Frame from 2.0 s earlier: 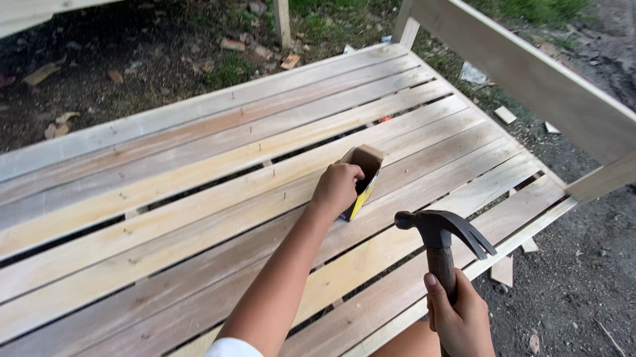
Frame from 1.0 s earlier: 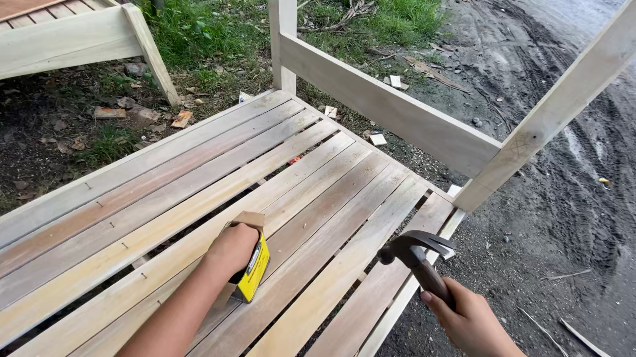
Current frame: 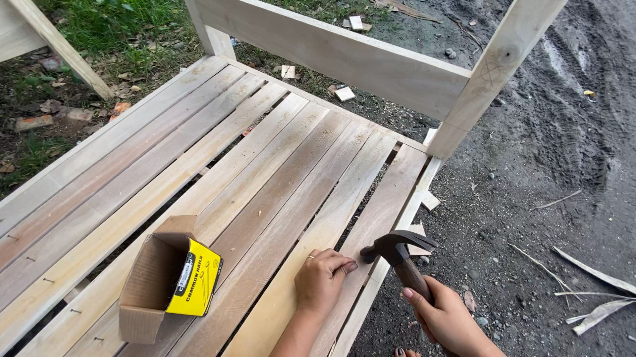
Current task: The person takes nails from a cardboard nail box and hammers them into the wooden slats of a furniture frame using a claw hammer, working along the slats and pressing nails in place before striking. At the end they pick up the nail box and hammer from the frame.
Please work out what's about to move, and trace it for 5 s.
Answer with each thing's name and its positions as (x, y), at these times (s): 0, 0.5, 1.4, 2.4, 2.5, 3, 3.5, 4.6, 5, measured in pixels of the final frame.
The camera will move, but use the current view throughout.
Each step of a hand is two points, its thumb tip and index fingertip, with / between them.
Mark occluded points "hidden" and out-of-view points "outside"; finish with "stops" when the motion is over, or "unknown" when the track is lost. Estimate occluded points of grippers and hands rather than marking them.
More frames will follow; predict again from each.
claw hammer: (407, 271) (406, 272) (396, 280) (355, 238) (359, 239) (359, 234) (355, 245) (365, 232) (362, 230)
yellow cardboard nail box: (171, 278) (171, 278) (171, 278) (198, 260) (198, 259) (167, 275) stops
left hand: (356, 268)/(351, 268) (357, 271)/(351, 267) (342, 281)/(340, 278) (199, 240)/(202, 238) (195, 244)/(197, 243) (224, 249)/(229, 242) (311, 243)/(314, 237) (304, 251)/(301, 248) (298, 252)/(295, 254)
right hand: (406, 292)/(410, 298) (403, 295)/(410, 299) (394, 305)/(407, 303) (350, 257)/(361, 270) (354, 259)/(366, 271) (354, 251)/(363, 264) (351, 262)/(365, 267) (361, 255)/(377, 260) (355, 247)/(368, 258)

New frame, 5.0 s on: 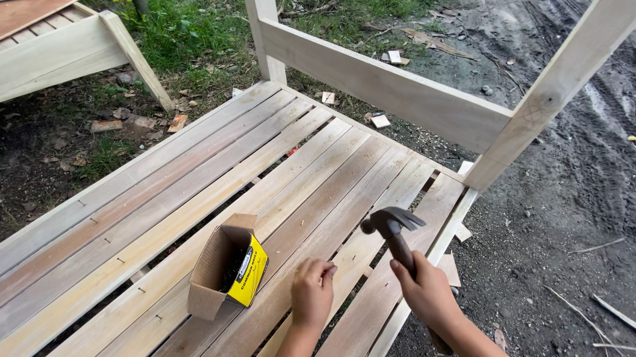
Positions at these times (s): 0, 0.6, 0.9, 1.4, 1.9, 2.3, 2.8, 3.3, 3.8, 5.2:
claw hammer: (399, 248) (379, 239) (374, 240) (381, 222) (366, 216) (364, 220) (366, 221) (393, 262) (395, 257) (363, 218)
yellow cardboard nail box: (229, 267) (244, 260) (244, 258) (239, 265) (230, 268) stops
small metal nail: hidden hidden hidden hidden hidden hidden hidden hidden (328, 262) (330, 236)
left hand: (337, 262)/(334, 263) (251, 243)/(253, 240) (248, 242)/(250, 241) (230, 258)/(236, 256) (313, 258)/(299, 244) (357, 265)/(345, 256) (353, 266)/(352, 262) (329, 265)/(320, 266) (323, 262)/(323, 264) (331, 240)/(329, 238)
right hand: (391, 263)/(403, 275) (372, 254)/(379, 265) (369, 257)/(379, 268) (378, 239)/(389, 244) (370, 228)/(378, 234) (367, 232)/(377, 230) (370, 235)/(378, 231) (401, 276)/(400, 275) (404, 272)/(406, 276) (370, 233)/(373, 224)

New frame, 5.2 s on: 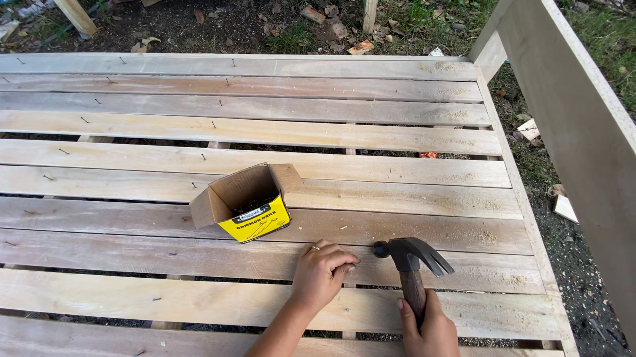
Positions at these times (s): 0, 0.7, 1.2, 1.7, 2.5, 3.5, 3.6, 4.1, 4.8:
claw hammer: (411, 282) (427, 290) (396, 285) (406, 248) (404, 250) (413, 225) (413, 225) (413, 226) (399, 247)
yellow cardboard nail box: (247, 203) (247, 203) (247, 203) (285, 201) (249, 208) stops
left hand: (355, 267)/(355, 264) (333, 261)/(332, 242) (320, 257)/(323, 249) (286, 190)/(291, 188) (296, 193)/(305, 190) (350, 228)/(348, 228) (350, 228)/(348, 228) (353, 231)/(348, 230) (354, 231)/(353, 228)
right hand: (401, 301)/(415, 297) (407, 310)/(424, 311) (384, 308)/(399, 308) (392, 263)/(411, 274) (391, 262)/(409, 271) (400, 237)/(405, 246) (401, 238)/(406, 247) (401, 235)/(403, 246) (391, 267)/(409, 260)

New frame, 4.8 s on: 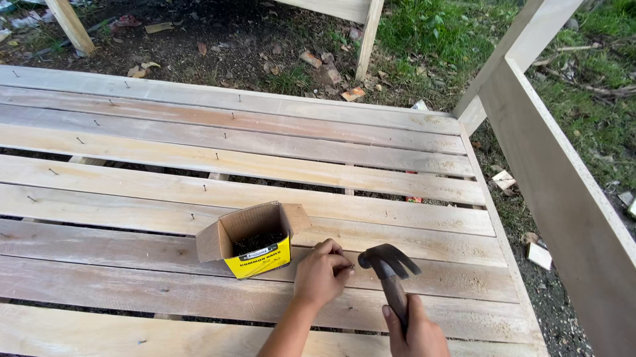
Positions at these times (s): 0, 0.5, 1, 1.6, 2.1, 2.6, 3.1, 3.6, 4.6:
claw hammer: (394, 287) (390, 277) (388, 267) (388, 265) (389, 266) (395, 273) (395, 276) (381, 245) (362, 238)
yellow cardboard nail box: (254, 241) (254, 241) (266, 233) (262, 233) (241, 234) (226, 233) (226, 233) (226, 233) (245, 232)
left hand: (352, 269)/(351, 266) (332, 252)/(332, 239) (267, 225)/(272, 218) (274, 214)/(273, 212) (248, 211)/(246, 205) (347, 226)/(347, 221) (351, 231)/(348, 230) (353, 234)/(351, 231) (247, 225)/(257, 214)
right hand: (387, 307)/(403, 300) (382, 294)/(394, 299) (378, 282)/(393, 290) (379, 280)/(394, 286) (379, 284)/(395, 287) (384, 289)/(398, 291) (384, 293)/(397, 295) (374, 267)/(388, 269) (354, 255)/(364, 261)

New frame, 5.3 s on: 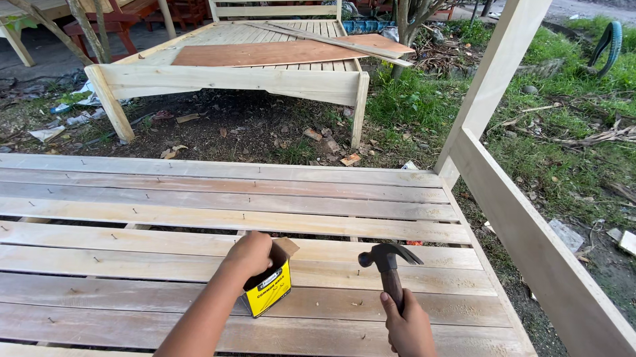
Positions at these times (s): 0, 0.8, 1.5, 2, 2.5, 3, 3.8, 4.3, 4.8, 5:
claw hammer: (391, 280) (391, 270) (384, 258) (376, 258) (374, 259) (392, 265) (382, 253) stops
small metal nail: hidden hidden hidden hidden hidden hidden (341, 240) (348, 229) (353, 220) (354, 221)
left hand: (268, 263)/(266, 254) (358, 250)/(355, 250) (358, 255)/(355, 254) (338, 246)/(340, 238) (265, 280)/(269, 273) (268, 265)/(272, 261) (342, 242)/(343, 238) (342, 224)/(344, 222) (354, 223)/(352, 222) (354, 223)/(353, 223)
right hand: (383, 295)/(390, 306) (386, 281)/(396, 289) (378, 272)/(391, 278) (371, 268)/(385, 271) (368, 273)/(376, 280) (384, 278)/(390, 289) (378, 264)/(388, 272) (381, 260)/(391, 269) (380, 262)/(390, 274) (380, 265)/(389, 275)

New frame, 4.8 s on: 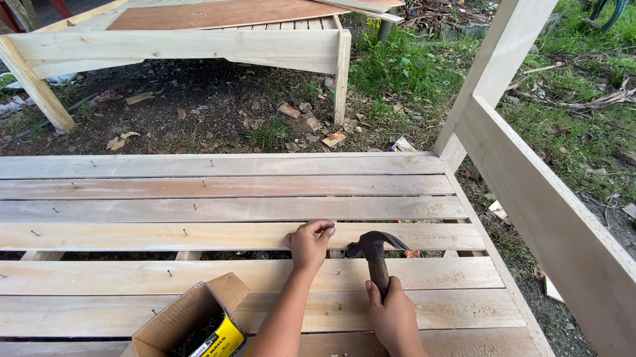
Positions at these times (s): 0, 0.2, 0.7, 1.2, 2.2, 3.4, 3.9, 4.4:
claw hammer: (378, 267) (376, 268) (368, 239) (373, 243) (380, 271) (395, 296) (396, 305) (400, 321)
yellow cardboard nail box: (195, 323) (195, 323) (195, 323) (195, 323) (195, 323) (195, 323) (197, 351) (187, 325)
left hand: (334, 228)/(333, 227) (334, 228)/(333, 228) (335, 235)/(323, 211) (334, 235)/(328, 225) (325, 249)/(321, 233) (264, 341)/(264, 317) (204, 347)/(208, 343) (178, 343)/(174, 338)
right hand: (369, 282)/(383, 294) (369, 284)/(381, 295) (362, 256)/(376, 263) (364, 257)/(380, 264) (372, 286)/(387, 290) (383, 318)/(397, 315) (384, 324)/(402, 319) (387, 340)/(404, 335)

